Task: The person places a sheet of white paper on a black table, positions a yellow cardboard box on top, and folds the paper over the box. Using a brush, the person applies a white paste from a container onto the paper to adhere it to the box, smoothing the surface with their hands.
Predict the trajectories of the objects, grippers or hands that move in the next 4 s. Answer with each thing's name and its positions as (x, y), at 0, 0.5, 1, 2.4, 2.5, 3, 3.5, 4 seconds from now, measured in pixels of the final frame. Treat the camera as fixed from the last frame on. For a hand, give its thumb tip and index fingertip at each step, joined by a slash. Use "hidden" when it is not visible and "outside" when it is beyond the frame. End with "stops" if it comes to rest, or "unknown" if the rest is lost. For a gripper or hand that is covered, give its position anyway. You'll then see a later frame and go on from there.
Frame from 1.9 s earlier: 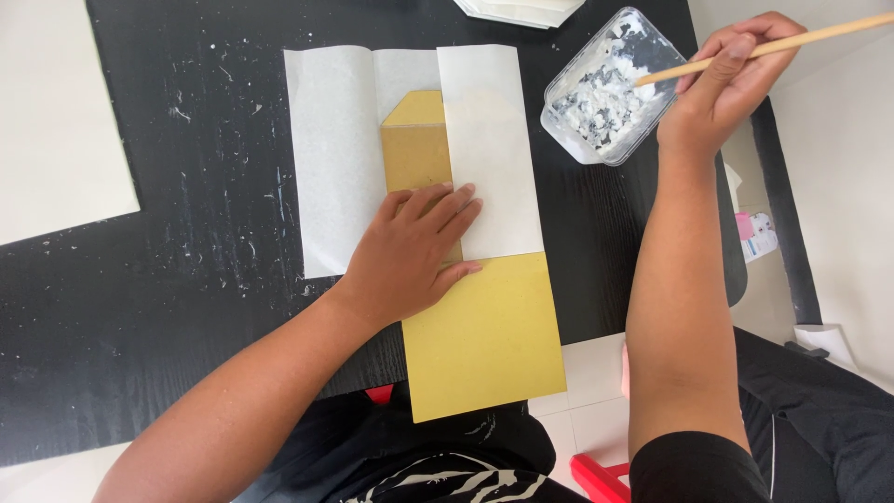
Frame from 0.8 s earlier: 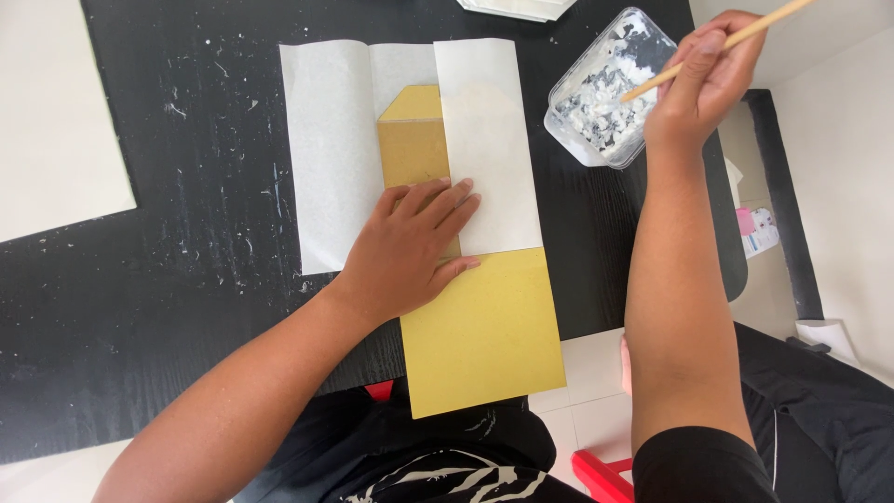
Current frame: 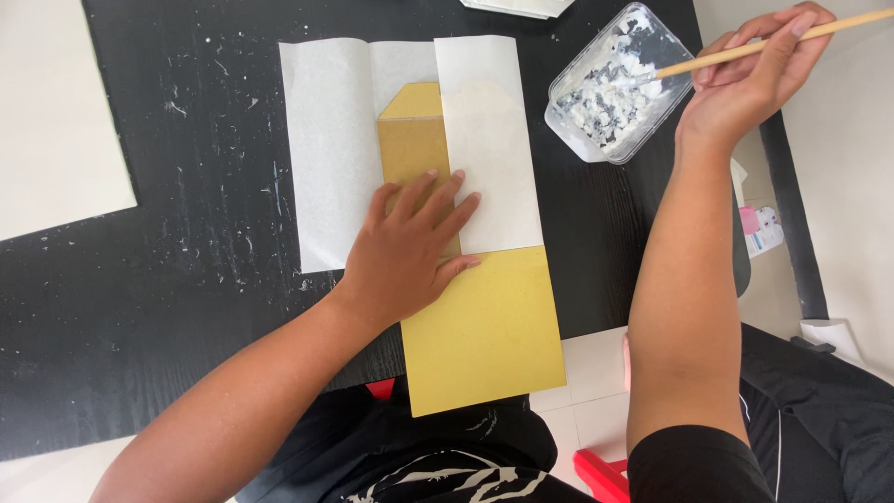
wooden-handled paste brush: (761, 46) (687, 44) (437, 121) (424, 197) (422, 188) (422, 177) stops
left hand: (481, 259)/(472, 198) (480, 262)/(474, 193) (487, 258)/(475, 191) (471, 233)/(475, 182) (480, 240)/(474, 183) (482, 253)/(466, 201) stops
right hand: (803, 21)/(770, 26) (753, 15)/(736, 15) (378, 160)/(395, 139) (369, 224)/(384, 213) (372, 212)/(391, 198) (368, 209)/(387, 197) (359, 200)/(377, 192) (362, 210)/(382, 196)

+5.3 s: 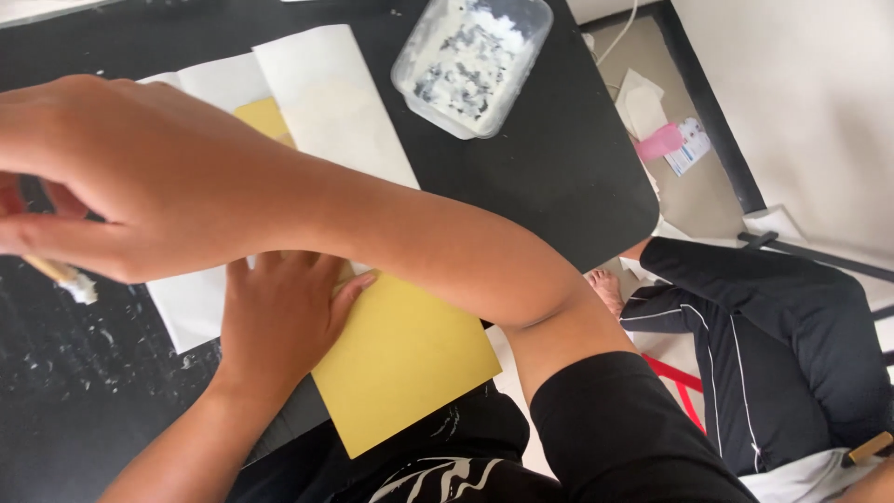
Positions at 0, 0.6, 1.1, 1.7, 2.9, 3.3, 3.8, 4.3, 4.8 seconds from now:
wooden-handled paste brush: (42, 264) outside outside (6, 185) (11, 161) (1, 128) (31, 161) (23, 174) (32, 173)
left hand: (367, 274)/(326, 234) (372, 272)/(337, 212) (371, 271)/(339, 212) (374, 272)/(335, 216) (372, 274)/(343, 215) stops
right hand: (7, 233)/(28, 246) outside/(38, 213) outside/(34, 213) outside/(61, 217) outside/(32, 197) outside (26, 190)/outside (13, 203)/outside (19, 198)/outside

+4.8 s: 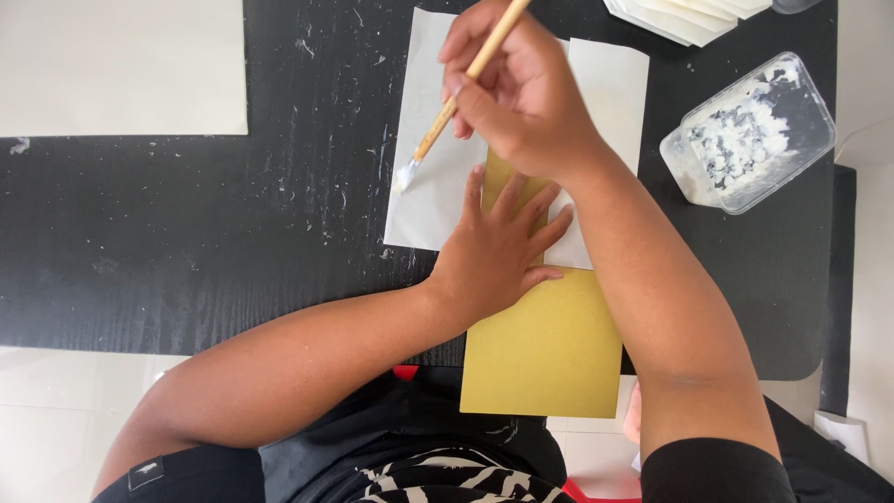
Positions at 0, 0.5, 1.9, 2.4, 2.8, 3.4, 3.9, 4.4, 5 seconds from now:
wooden-handled paste brush: (475, 68) (469, 69) (857, 106) (881, 111) (888, 115) (873, 120) (888, 117) (892, 125) (880, 118)
right hand: (449, 81)/(450, 56) (440, 89)/(441, 70) outside outside/(892, 96) outside outside outside outside outside

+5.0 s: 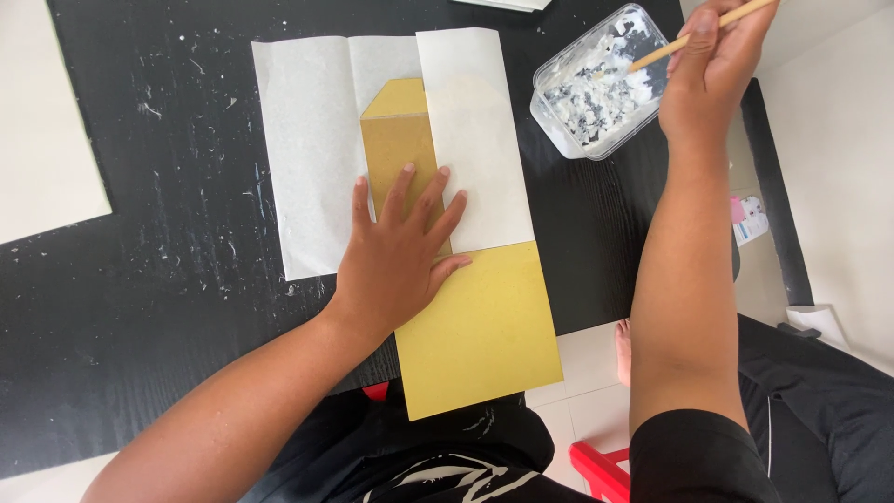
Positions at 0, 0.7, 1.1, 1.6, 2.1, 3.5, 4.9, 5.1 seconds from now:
wooden-handled paste brush: (698, 36) (710, 33) (697, 36) (696, 34) (736, 21) (724, 33) (532, 15) (318, 75)
right hand: (720, 9)/(718, 10) (729, 9)/outside (718, 8)/outside (715, 6)/(706, 0) (744, 3)/outside (753, 1)/outside outside (304, 65)/(315, 36)

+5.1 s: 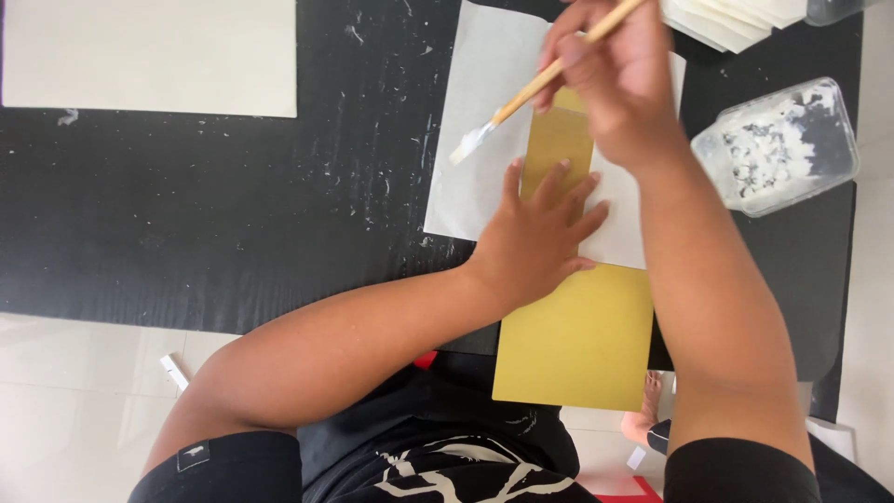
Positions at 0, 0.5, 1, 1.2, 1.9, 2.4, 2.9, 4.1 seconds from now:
wooden-handled paste brush: (573, 56) (560, 44) (576, 45) (570, 58) (588, 43) (611, 41) (610, 36) (597, 20)
right hand: (574, 43)/(583, 19) (539, 46)/(554, 16) (538, 52)/(556, 37) (525, 76)/(544, 59) (544, 49)/(565, 40) (548, 55)/(575, 44) (543, 49)/(568, 38) (558, 22)/(570, 17)

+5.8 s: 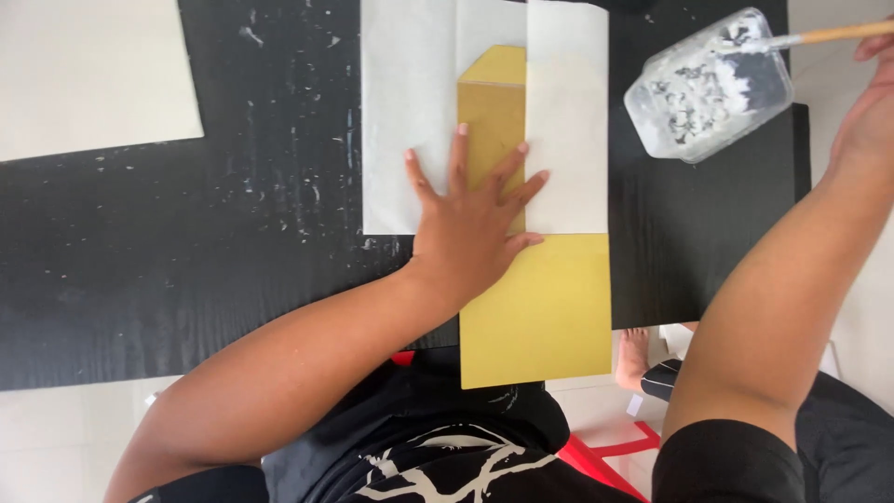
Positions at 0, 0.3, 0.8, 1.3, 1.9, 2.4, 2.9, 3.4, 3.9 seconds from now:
wooden-handled paste brush: hidden (830, 76) (847, 82) (835, 74) (841, 73) (844, 70) (842, 69) (462, 10) outside

